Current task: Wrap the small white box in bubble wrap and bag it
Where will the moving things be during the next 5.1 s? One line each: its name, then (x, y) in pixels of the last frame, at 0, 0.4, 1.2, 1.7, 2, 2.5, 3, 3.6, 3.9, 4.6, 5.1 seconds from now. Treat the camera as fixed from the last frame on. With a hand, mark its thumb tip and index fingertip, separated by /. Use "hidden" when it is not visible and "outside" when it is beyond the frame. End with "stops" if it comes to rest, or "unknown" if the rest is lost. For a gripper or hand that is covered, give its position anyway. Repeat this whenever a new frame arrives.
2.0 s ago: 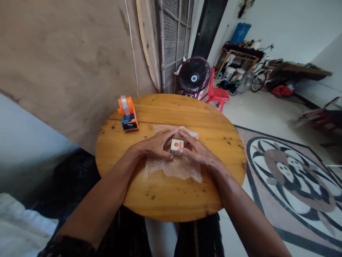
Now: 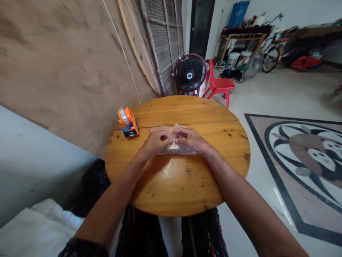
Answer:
bubble wrap sheet: (174, 143) (172, 142) (167, 140) (168, 140) (168, 140) (171, 140) (173, 140) (178, 141) (179, 142) (182, 143) (183, 142)
left hand: (171, 140)/(169, 143) (169, 140)/(166, 142) (163, 145)/(153, 149) (167, 145)/(161, 145) (165, 143)/(163, 145) (170, 141)/(170, 142) (171, 145)/(174, 143) (172, 145)/(174, 145) (173, 147)/(175, 147) (172, 150)/(175, 149) (170, 151)/(174, 147)
right hand: (174, 141)/(172, 133) (174, 140)/(170, 132) (177, 140)/(172, 124) (176, 141)/(172, 124) (176, 141)/(172, 123) (174, 142)/(172, 123) (173, 140)/(173, 124) (174, 139)/(172, 127) (175, 141)/(171, 128) (179, 133)/(176, 125) (179, 125)/(177, 118)

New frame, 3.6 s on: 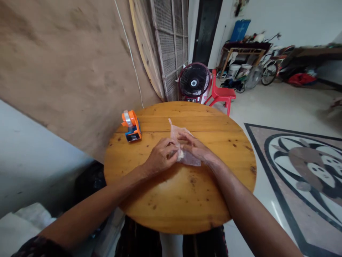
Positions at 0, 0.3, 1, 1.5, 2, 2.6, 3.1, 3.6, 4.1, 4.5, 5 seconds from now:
bubble wrap sheet: (182, 148) (182, 149) (184, 150) (186, 150) (187, 149) (186, 149) (187, 148) (186, 147) (182, 146) (177, 144) (175, 145)
right hand: (179, 147)/(177, 134) (180, 149)/(176, 135) (185, 141)/(182, 132) (185, 133)/(182, 125) (187, 124)/(184, 122) (186, 119)/(184, 115) (199, 151)/(201, 144) (192, 154)/(196, 157) (189, 152)/(194, 159) (181, 151)/(185, 157) (180, 159)/(177, 160)

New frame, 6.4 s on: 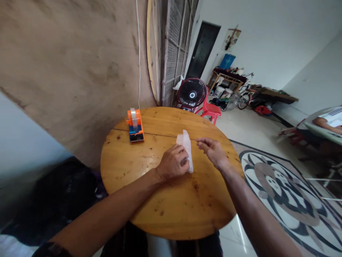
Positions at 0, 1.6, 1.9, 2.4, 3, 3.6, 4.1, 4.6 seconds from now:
bubble wrap sheet: (185, 148) (185, 149) (185, 149) (185, 150) (185, 150) (186, 147) (186, 151) (187, 159)
right hand: (197, 143)/(195, 142) (189, 134)/(183, 133) (187, 132)/(182, 132) (183, 137)/(182, 133) (182, 138)/(182, 133) (184, 134)/(183, 129) (187, 140)/(187, 135) (190, 153)/(190, 148)

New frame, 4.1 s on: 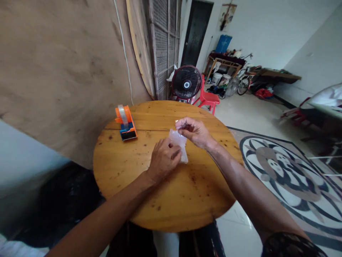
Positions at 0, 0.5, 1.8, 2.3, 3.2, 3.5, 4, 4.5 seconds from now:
bubble wrap sheet: (179, 144) (181, 152) (181, 157) (178, 157) (180, 158) (180, 159) (177, 158) (181, 156)
left hand: (179, 152)/(180, 152) (178, 153)/(177, 154) (179, 164)/(177, 164) (176, 161)/(175, 163) (176, 161)/(181, 158) (176, 163)/(182, 158) (173, 161)/(180, 155) (179, 155)/(181, 153)
right hand: (179, 133)/(178, 128) (182, 146)/(183, 140) (183, 155)/(182, 149) (180, 160)/(180, 155) (185, 188)/(178, 192) (191, 170)/(187, 154) (183, 170)/(179, 153) (183, 166)/(182, 148)

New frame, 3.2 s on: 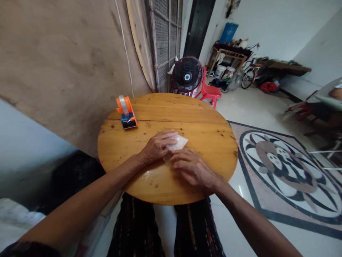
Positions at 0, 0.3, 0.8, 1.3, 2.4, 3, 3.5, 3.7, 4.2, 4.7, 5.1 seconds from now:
small white box with red logo: hidden hidden hidden (179, 143) (177, 138) (177, 134) (179, 138) stops
bubble wrap sheet: (177, 143) (177, 145) (174, 144) (178, 142) (177, 137) (176, 132) (179, 136) stops
left hand: (173, 146)/(178, 144) (173, 148)/(179, 144) (170, 147)/(177, 142) (176, 141)/(178, 140) (177, 133)/(179, 131) (175, 130)/(177, 126) (178, 134)/(182, 130) stops
right hand: (180, 167)/(173, 170) (187, 154)/(183, 140) (179, 155)/(176, 140) (180, 152)/(179, 135) (183, 134)/(179, 136) (183, 141)/(181, 141) (183, 137)/(179, 134) (184, 137)/(179, 134) (186, 130)/(185, 124) (182, 120)/(182, 122) (182, 122)/(182, 126)

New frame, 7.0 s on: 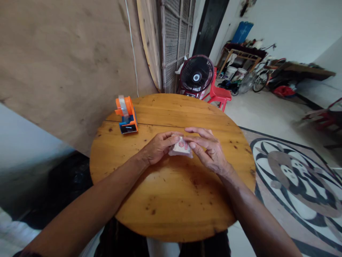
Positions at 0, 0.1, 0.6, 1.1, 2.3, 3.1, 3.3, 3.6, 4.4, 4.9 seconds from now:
left hand: (181, 138)/(183, 137) (181, 138)/(183, 137) (178, 134)/(180, 130) (174, 132)/(176, 135) (175, 137)/(176, 134) (173, 138)/(171, 133) (176, 139)/(176, 139) (177, 139)/(176, 139) (175, 142)/(179, 143) (174, 153)/(178, 143)
right hand: (191, 145)/(181, 139) (190, 146)/(180, 141) (183, 150)/(184, 126) (181, 148)/(181, 136) (183, 150)/(183, 135) (186, 153)/(186, 136) (185, 151)/(184, 144) (185, 151)/(183, 145) (185, 151)/(184, 146) (188, 157)/(186, 145)

